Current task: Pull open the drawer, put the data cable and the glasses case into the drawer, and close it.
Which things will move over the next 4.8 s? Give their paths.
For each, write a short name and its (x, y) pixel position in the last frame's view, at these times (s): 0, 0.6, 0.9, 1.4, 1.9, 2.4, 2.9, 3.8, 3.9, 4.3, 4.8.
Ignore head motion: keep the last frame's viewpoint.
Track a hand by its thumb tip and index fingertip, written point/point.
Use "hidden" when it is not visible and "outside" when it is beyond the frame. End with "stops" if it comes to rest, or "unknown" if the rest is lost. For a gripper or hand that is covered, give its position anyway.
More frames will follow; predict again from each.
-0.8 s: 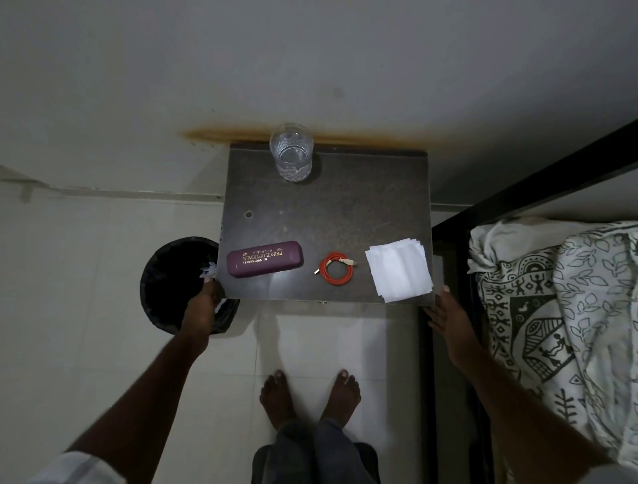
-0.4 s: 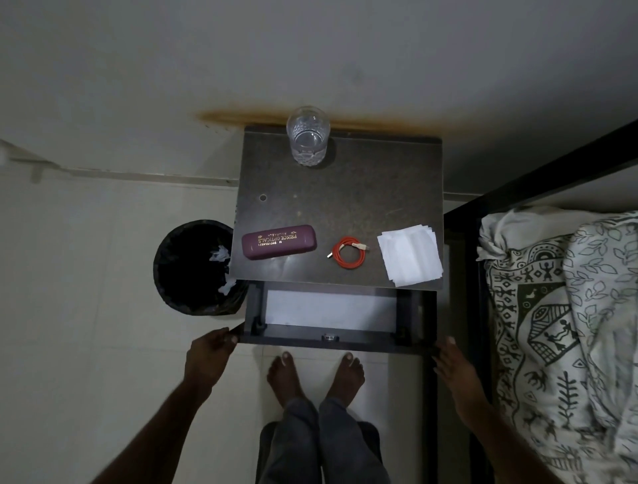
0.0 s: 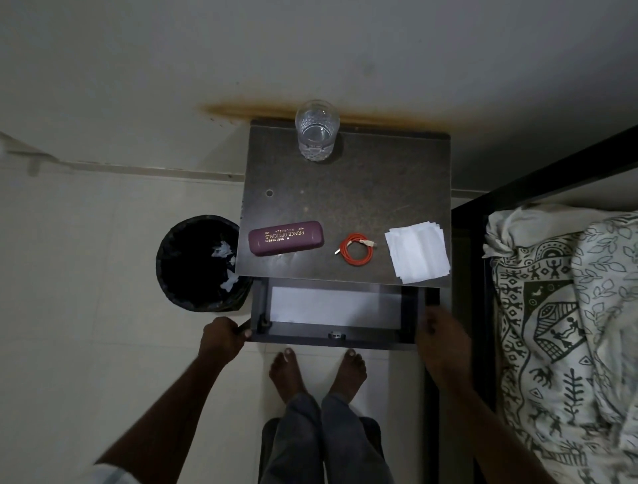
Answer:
coiled red data cable: (356, 250) (348, 255) (325, 288) (348, 311) (369, 314) stops
maroon glasses case: (286, 237) (286, 237) (286, 237) (286, 237) (286, 237) (286, 237) (277, 251) (294, 311) (294, 312) (301, 306) (301, 306)
left hand: (248, 329)/(231, 344) (251, 330)/(234, 334) (250, 332)/(231, 328) (252, 330)/(235, 330) (250, 332)/(238, 332) (248, 335)/(237, 332) (249, 334)/(242, 325) (251, 337)/(245, 324) (250, 335)/(249, 324) (264, 353)/(275, 323) (286, 342)/(289, 343)
right hand: (426, 323)/(422, 323) (348, 252)/(351, 246) (322, 287)/(322, 279) (344, 316)/(348, 302) (363, 316)/(373, 301) (320, 267)/(319, 249) (291, 274)/(291, 242) (309, 321)/(309, 302) (309, 325)/(310, 302) (343, 324)/(342, 316) (393, 343)/(382, 344)

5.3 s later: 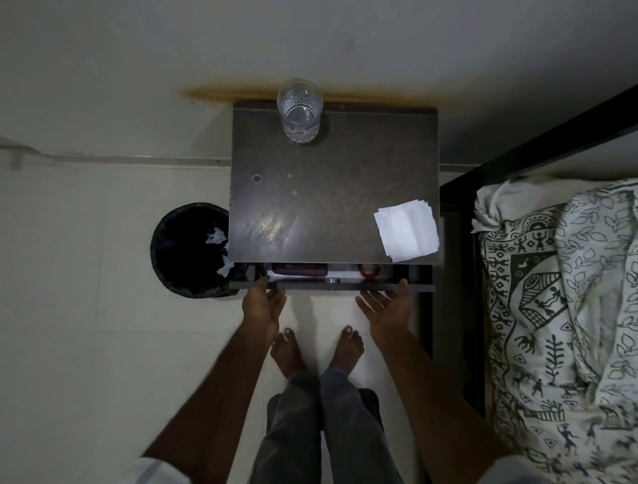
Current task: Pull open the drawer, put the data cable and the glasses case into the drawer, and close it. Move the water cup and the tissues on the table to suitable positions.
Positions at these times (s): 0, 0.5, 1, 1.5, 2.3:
clear drinking glass: (300, 112) (300, 112) (300, 112) (299, 108) (425, 120)
left hand: (269, 277)/(276, 278) (271, 263)/(275, 270) (315, 215)/(293, 177) (321, 204)/(294, 168) (321, 204)/(293, 167)
right hand: (399, 279)/(379, 282) (377, 256)/(363, 266) (309, 173)/(329, 152) (281, 125)/(313, 84) (406, 120)/(448, 102)

